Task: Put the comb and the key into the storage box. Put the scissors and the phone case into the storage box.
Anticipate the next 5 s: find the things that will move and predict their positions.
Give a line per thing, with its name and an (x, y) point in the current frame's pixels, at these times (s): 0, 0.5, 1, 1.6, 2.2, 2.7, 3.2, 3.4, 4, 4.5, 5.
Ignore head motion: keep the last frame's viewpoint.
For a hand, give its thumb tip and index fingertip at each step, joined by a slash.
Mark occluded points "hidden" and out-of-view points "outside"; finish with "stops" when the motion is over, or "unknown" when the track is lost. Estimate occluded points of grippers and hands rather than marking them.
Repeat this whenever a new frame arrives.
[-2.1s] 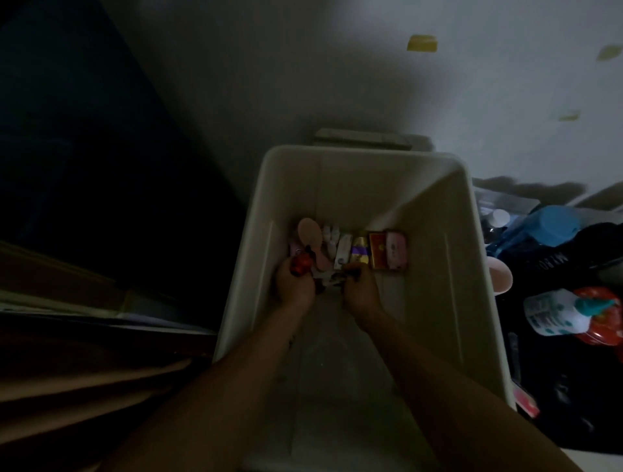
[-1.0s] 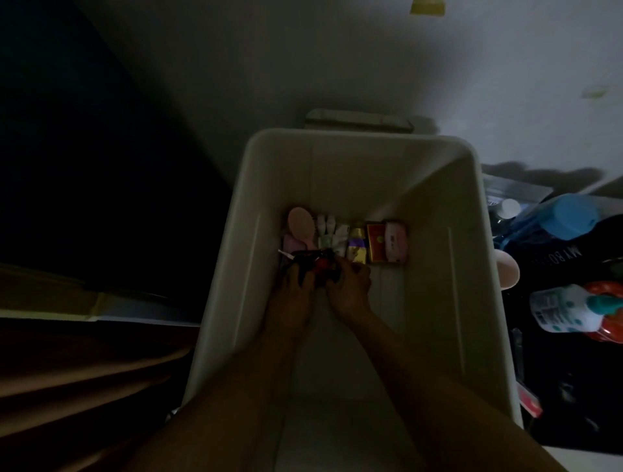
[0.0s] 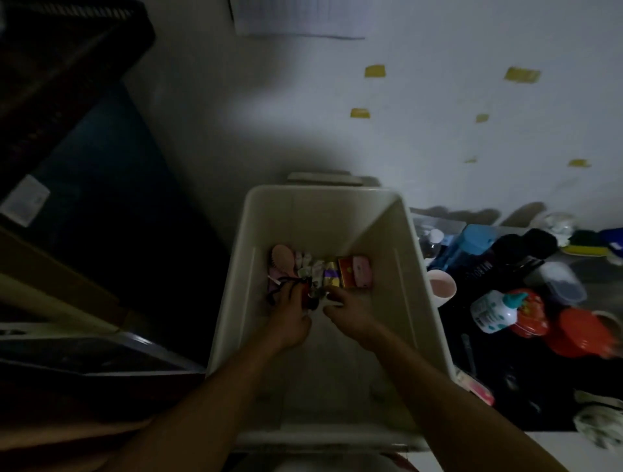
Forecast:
small pink and peach stick: (476, 387) (476, 387) (476, 387) (476, 387) (476, 387) (469, 383) (470, 378) (461, 376) (449, 380) (447, 352) (493, 296)
black-handled scissors: (468, 352) (468, 352) (468, 352) (468, 352) (468, 352) (468, 352) (468, 352) (468, 352) (467, 347) (485, 345) (539, 303)
left hand: (310, 313)/(303, 282) (348, 284)/(345, 257) (455, 284)/(469, 258) (527, 330)/(541, 311) (477, 377)/(480, 358) (464, 395)/(466, 379) (472, 371)/(475, 376) (465, 373)/(458, 369) (449, 374)/(453, 375) (456, 354)/(452, 352) (505, 293)/(498, 273)
right hand: (325, 308)/(324, 287) (361, 288)/(365, 262) (502, 297)/(507, 271) (552, 347)/(548, 327) (518, 382)/(506, 362) (487, 393)/(485, 385) (480, 385)/(476, 394) (480, 380)/(470, 377) (473, 362)/(479, 364) (505, 358)/(502, 358) (564, 318)/(556, 330)

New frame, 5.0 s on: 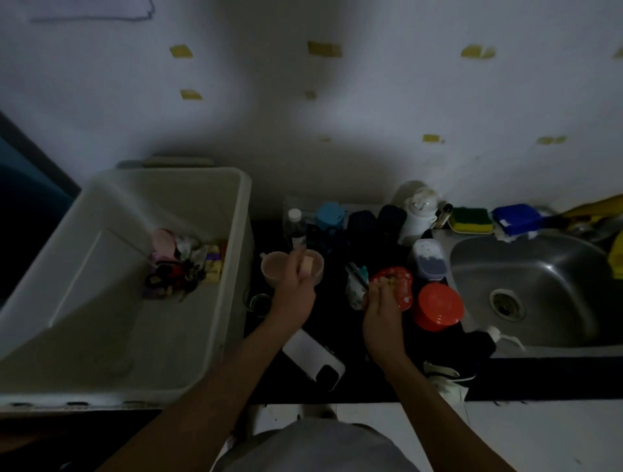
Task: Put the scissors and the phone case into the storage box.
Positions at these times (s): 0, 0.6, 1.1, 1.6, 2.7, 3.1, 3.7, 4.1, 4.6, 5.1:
small pink and peach stick: (306, 268) (229, 220) (163, 220) (167, 250) (180, 260) (186, 260) (185, 261) (197, 250) (217, 239) (211, 240)
black-handled scissors: (356, 273) (276, 211) (193, 188) (181, 237) (199, 259) (205, 251) (211, 254) stops
left hand: (310, 264)/(311, 245) (225, 216)/(228, 205) (156, 212)/(158, 205) (157, 261)/(162, 244) (174, 250)/(177, 253) (182, 249)/(183, 253) (180, 249)/(183, 255) (193, 238)/(198, 248) (199, 241)/(207, 234) (190, 243)/(194, 239)
right hand: (373, 287)/(364, 299) (305, 248)/(291, 249) (208, 229)/(199, 221) (182, 273)/(177, 260) (225, 251)/(229, 260) (221, 240)/(226, 251) (218, 259)/(222, 258) (211, 267)/(204, 266) (212, 270)/(208, 262) (202, 258)/(197, 249)

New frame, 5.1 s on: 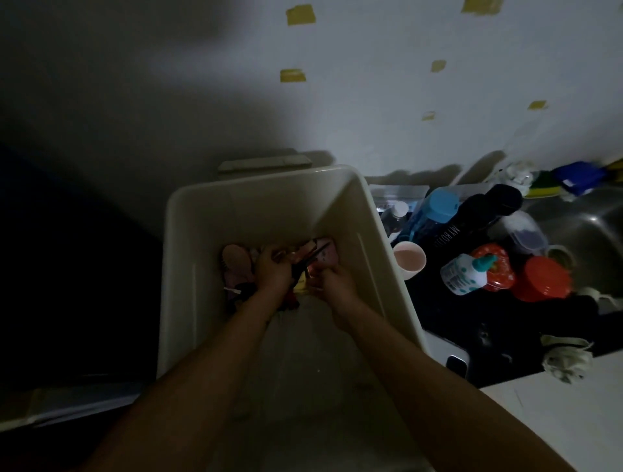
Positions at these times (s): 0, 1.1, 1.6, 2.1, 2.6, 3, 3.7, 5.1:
white phone case: (448, 355) (448, 355) (448, 355) (453, 356) (467, 346) (513, 308) (408, 270) (295, 302)
left hand: (289, 258)/(288, 252) (497, 273)/(505, 260) (441, 338)/(441, 326) (436, 352)/(419, 330) (450, 338)/(435, 319) (498, 290)/(495, 282) (359, 253)/(347, 242) (260, 313)/(259, 307)
right hand: (320, 276)/(309, 267) (525, 295)/(516, 279) (497, 341)/(484, 332) (488, 355)/(477, 342) (494, 345)/(488, 329) (535, 297)/(540, 287) (444, 235)/(441, 226) unknown

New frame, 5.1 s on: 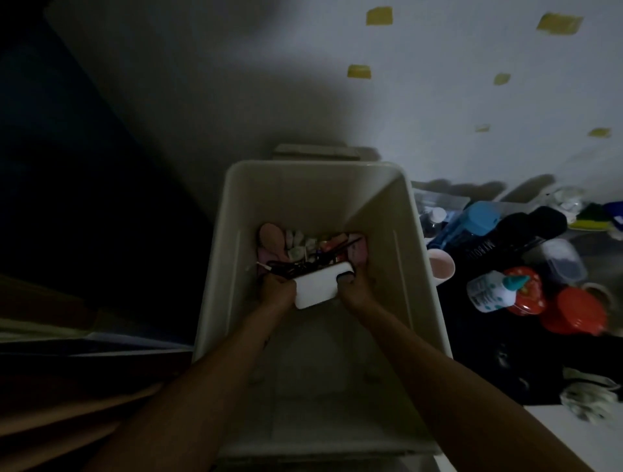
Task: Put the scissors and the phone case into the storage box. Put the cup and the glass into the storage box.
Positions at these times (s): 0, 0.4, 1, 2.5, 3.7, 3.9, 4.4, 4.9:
white phone case: (322, 285) (329, 304) (348, 295) (366, 310) stops
pink cup: (413, 264) (413, 264) (413, 264) (413, 264) (413, 264) (419, 263) (419, 276) (428, 295)
left hand: (288, 289)/(287, 284) (302, 315)/(306, 307) (335, 326)/(328, 326) (434, 249)/(448, 245) (447, 319)/(443, 305) (442, 316)/(437, 303) (439, 290)/(419, 264) (427, 286)/(416, 269)

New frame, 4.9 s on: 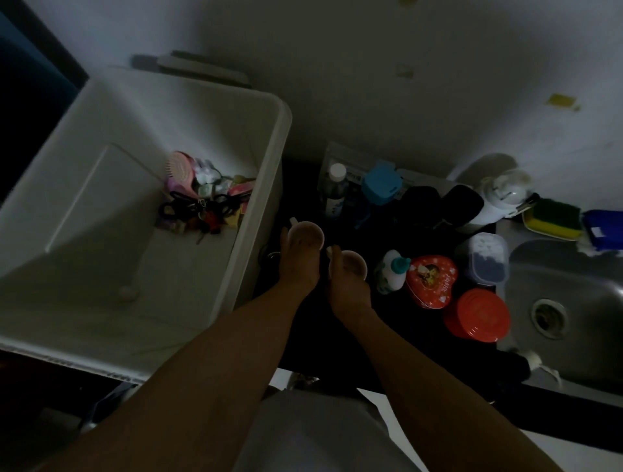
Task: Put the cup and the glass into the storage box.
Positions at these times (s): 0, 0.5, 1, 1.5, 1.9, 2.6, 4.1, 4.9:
pink cup: (306, 238) (316, 249) (320, 229) (302, 200) (224, 151) (136, 186) (179, 245) (181, 227)
pink cup: (349, 268) (353, 287) (365, 275) (375, 246) (343, 195) (205, 185) (214, 238) (216, 228)
left hand: (314, 250)/(313, 230) (323, 265)/(324, 244) (320, 270)/(333, 242) (284, 255)/(300, 234) (219, 208)/(221, 187) (129, 215)/(145, 191) (168, 258)/(182, 237) (182, 235)/(190, 222)
right hand: (329, 281)/(336, 247) (331, 304)/(339, 267) (333, 303)/(347, 262) (330, 273)/(356, 224) (279, 220)/(303, 162) (144, 206)/(143, 154) (169, 228)/(183, 224) (193, 237)/(202, 215)

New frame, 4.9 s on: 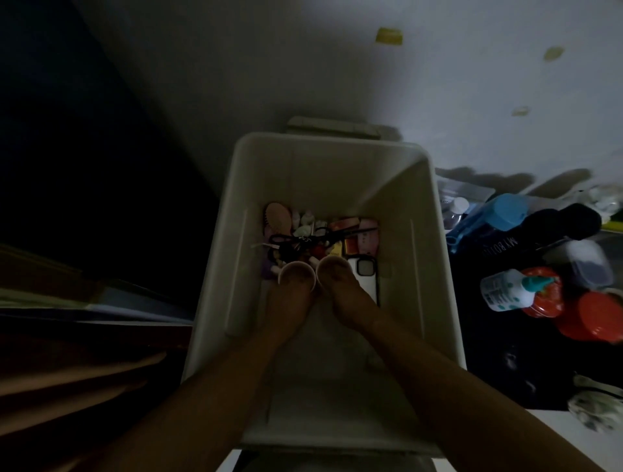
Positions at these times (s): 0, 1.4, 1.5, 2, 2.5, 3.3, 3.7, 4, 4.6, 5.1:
small clear glass: (428, 316) (428, 316) (428, 316) (428, 316) (428, 316) (436, 321) (513, 288) (598, 248) (363, 275) (285, 318)
left hand: (318, 287)/(314, 271) (469, 229)/(459, 207) (501, 231)/(489, 215) (529, 279)/(514, 256) (474, 334)/(458, 308) (446, 337)/(411, 311) (502, 285)/(478, 278) (576, 239)/(557, 234) (338, 246)/(342, 249) (254, 274)/(273, 281)
right hand: (322, 287)/(321, 262) (472, 235)/(458, 211) (502, 240)/(488, 218) (507, 281)/(490, 261) (477, 311)/(454, 295) (433, 325)/(433, 316) (518, 298)/(527, 301) (591, 267)/(599, 266) (361, 296)/(357, 235) (278, 331)/(289, 288)

